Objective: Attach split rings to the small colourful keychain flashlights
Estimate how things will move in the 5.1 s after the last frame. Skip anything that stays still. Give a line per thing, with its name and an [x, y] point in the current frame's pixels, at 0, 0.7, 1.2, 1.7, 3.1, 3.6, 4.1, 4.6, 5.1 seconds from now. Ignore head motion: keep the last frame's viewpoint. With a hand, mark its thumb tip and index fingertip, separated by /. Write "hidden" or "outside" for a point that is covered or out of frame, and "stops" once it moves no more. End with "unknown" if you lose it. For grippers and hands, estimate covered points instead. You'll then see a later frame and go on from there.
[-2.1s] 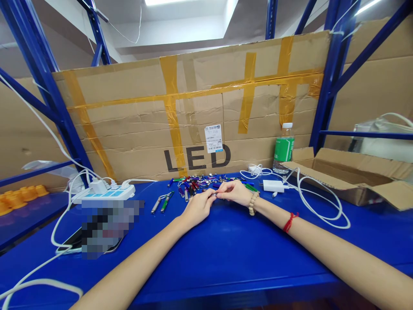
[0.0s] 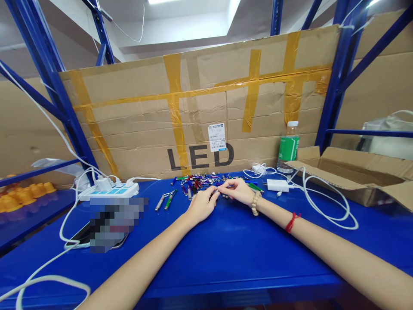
black keychain flashlight: [214, 192] [211, 189] [209, 191] [198, 187] stops
left hand: [219, 193]/[221, 196] [216, 190]/[216, 187] [217, 193]/[215, 188] [206, 180]/[207, 187] [203, 179]/[204, 189] stops
right hand: [217, 190]/[220, 192] [217, 189]/[214, 186] [218, 187]/[214, 184] [236, 175]/[232, 168] [221, 194]/[222, 194] [222, 193]/[224, 196] [222, 193]/[224, 196] [224, 195]/[225, 197] [223, 195]/[223, 194]

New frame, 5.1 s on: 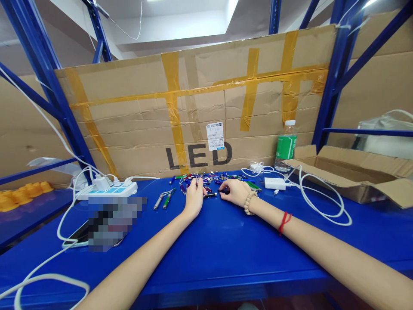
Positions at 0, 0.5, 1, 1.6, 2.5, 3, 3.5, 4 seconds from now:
small metal split ring: [219, 191] [221, 193] [221, 193] [221, 192] [216, 190] [213, 194] [213, 194] [211, 190]
right hand: [222, 193]/[221, 192] [222, 193]/[223, 194] [223, 193]/[223, 195] [223, 192]/[224, 194] [218, 191]/[218, 191] [216, 196]/[216, 198] [216, 196]/[216, 198] [214, 195]/[210, 189]

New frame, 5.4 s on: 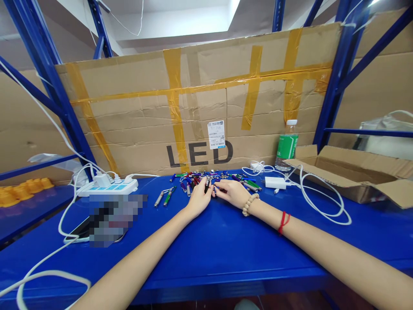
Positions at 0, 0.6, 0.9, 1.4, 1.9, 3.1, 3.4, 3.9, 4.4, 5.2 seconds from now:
small metal split ring: [213, 186] [218, 177] [217, 178] [216, 179] [215, 179] [213, 179] [213, 179] [211, 177] hidden hidden
left hand: [213, 185]/[211, 189] [217, 185]/[218, 191] [218, 187]/[220, 189] [217, 188]/[218, 188] [217, 187]/[217, 190] [214, 184]/[214, 188] [214, 184]/[214, 187] [216, 185]/[212, 187] [204, 176]/[204, 182] [178, 181]/[179, 179]
right hand: [215, 190]/[217, 194] [220, 179]/[218, 181] [219, 180]/[216, 181] [217, 181]/[214, 181] [217, 181]/[211, 178] [217, 182]/[211, 177] [217, 182]/[211, 176] [216, 183]/[209, 176] [215, 186]/[208, 175] [216, 193]/[212, 191]

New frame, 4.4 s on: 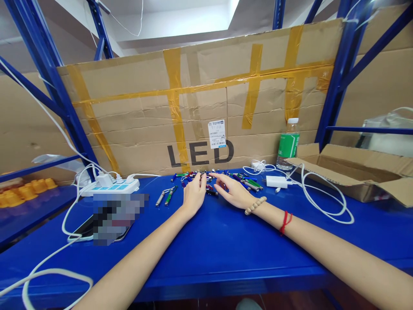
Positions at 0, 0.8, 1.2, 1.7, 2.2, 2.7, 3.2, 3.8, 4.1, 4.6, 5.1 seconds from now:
black keychain flashlight: [201, 183] hidden hidden hidden [171, 198] stops
left hand: [205, 175]/[205, 182] [179, 181]/[180, 178] [177, 185]/[180, 183] [179, 180]/[185, 174] [177, 177]/[176, 175] [186, 192]/[197, 188] [187, 188]/[195, 189] [215, 185]/[212, 187] [217, 192]/[212, 193] stops
right hand: [216, 186]/[208, 175] [217, 192]/[212, 190] [217, 193]/[216, 194] [219, 193]/[217, 193] [221, 192]/[218, 193] [217, 195]/[212, 194] [229, 186]/[227, 181] [224, 189]/[230, 190] [221, 191]/[225, 191] [216, 195]/[217, 193] [218, 193]/[219, 192]

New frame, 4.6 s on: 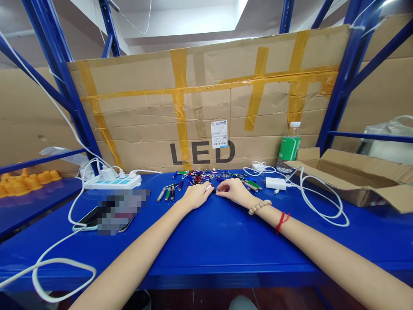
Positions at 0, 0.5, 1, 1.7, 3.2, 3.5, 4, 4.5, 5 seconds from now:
right hand: [216, 193]/[217, 191] [218, 192]/[219, 191] [218, 191]/[221, 193] [215, 182]/[213, 184] [226, 186]/[225, 185] [225, 186]/[224, 187] [223, 187]/[224, 189] [222, 189]/[222, 190] [220, 184]/[219, 185]

